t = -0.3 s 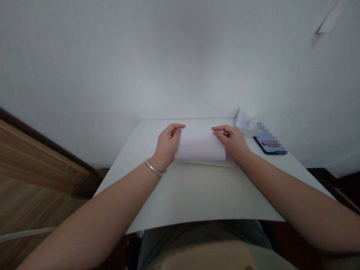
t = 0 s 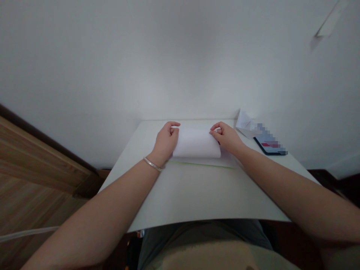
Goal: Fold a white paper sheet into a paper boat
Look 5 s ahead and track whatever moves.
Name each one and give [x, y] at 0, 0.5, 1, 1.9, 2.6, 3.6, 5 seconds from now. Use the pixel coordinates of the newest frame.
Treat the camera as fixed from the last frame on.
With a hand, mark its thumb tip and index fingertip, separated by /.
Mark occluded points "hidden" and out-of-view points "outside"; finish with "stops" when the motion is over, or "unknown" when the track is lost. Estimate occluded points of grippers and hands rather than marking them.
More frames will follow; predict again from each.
white paper sheet: [196, 143] [195, 143] [193, 144] [191, 143] [189, 144] [189, 144] [198, 144]
left hand: [177, 130]/[180, 126] [175, 137]/[184, 137] [177, 139]/[183, 140] [189, 147]/[183, 140] [189, 151]/[184, 140] [190, 154]/[184, 140] [179, 156]/[185, 143]
right hand: [210, 133]/[210, 132] [204, 132]/[200, 134] [203, 133]/[200, 136] [190, 145]/[200, 136] [193, 149]/[191, 147] [189, 154]/[194, 145] [214, 153]/[220, 150]

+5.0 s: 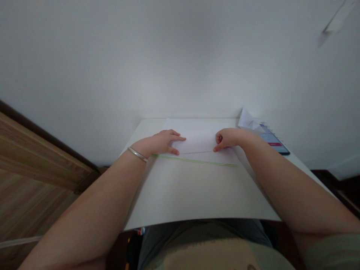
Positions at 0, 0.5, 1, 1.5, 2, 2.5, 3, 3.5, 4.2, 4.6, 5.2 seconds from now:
white paper sheet: [198, 142] [199, 143] [194, 141] [195, 135] [195, 128] [194, 129] [193, 128] [195, 127] [195, 127] [196, 130] [195, 131]
left hand: [178, 153]/[184, 140] [178, 151]/[184, 141] [187, 152]/[183, 143] [189, 146]/[192, 145] [192, 137]/[192, 138] [188, 137]/[188, 138] [178, 133]/[178, 135] [189, 136]/[192, 133] [191, 139]/[191, 139] [187, 139]/[185, 139] [188, 139]/[185, 140]
right hand: [214, 151]/[221, 147] [215, 151]/[221, 148] [205, 150]/[206, 145] [201, 146]/[198, 143] [199, 138]/[198, 141] [197, 138]/[197, 140] [208, 135]/[204, 137] [208, 132]/[204, 133] [202, 137]/[199, 138] [210, 135]/[206, 135] [204, 137]/[203, 137]

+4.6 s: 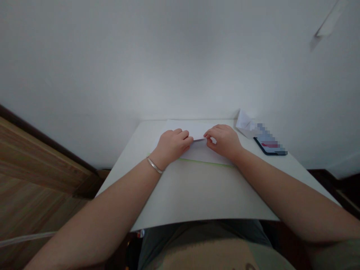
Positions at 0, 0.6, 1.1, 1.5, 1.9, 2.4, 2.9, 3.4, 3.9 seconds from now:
left hand: [188, 142]/[187, 143] [189, 143]/[186, 144] [179, 141]/[180, 129] unknown

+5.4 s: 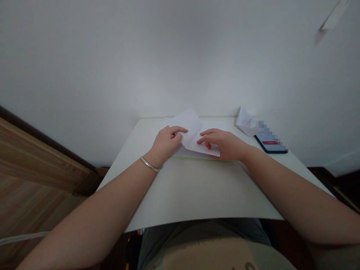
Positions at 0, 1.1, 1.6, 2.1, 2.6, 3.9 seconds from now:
white paper sheet: [192, 133] [197, 134] [198, 135] stops
left hand: [179, 135]/[186, 133] [192, 154]/[193, 154] [193, 154]/[192, 156] [192, 150]/[191, 152] [191, 150]/[194, 148] [194, 153]/[200, 151]
right hand: [213, 154]/[207, 153] [212, 153]/[204, 153] [208, 148]/[213, 151] [205, 143]/[216, 144] [209, 139]/[214, 142] [209, 137]/[212, 137]

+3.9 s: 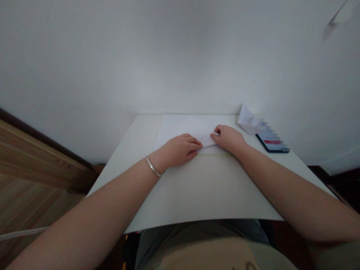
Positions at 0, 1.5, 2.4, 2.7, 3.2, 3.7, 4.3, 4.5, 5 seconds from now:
left hand: [196, 152]/[203, 149] [186, 152]/[196, 154] [197, 149]/[202, 148] [198, 151]/[205, 143] [199, 153]/[207, 147] [199, 146]/[203, 146] [196, 147]/[201, 145] stops
right hand: [212, 135]/[215, 135] [214, 135]/[216, 136] [213, 134]/[216, 135] [213, 134]/[215, 135] [210, 137]/[208, 138] [206, 145]/[206, 146] [204, 149]/[199, 151] [203, 149]/[200, 151] [214, 144]/[213, 150]

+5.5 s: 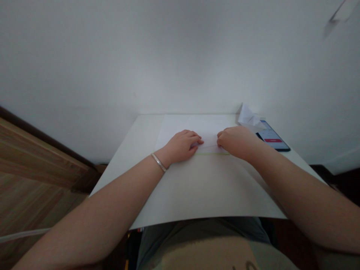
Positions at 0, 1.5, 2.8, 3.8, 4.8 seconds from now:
white paper sheet: [204, 133] [205, 134] [201, 128] stops
left hand: [196, 146]/[202, 144] [195, 147]/[201, 144] [194, 136]/[192, 139] [187, 133]/[188, 136] [192, 135]/[192, 138]
right hand: [224, 142]/[222, 148] [231, 137]/[234, 141] [208, 136]/[205, 135] [220, 129]/[217, 123] [208, 134]/[204, 134]

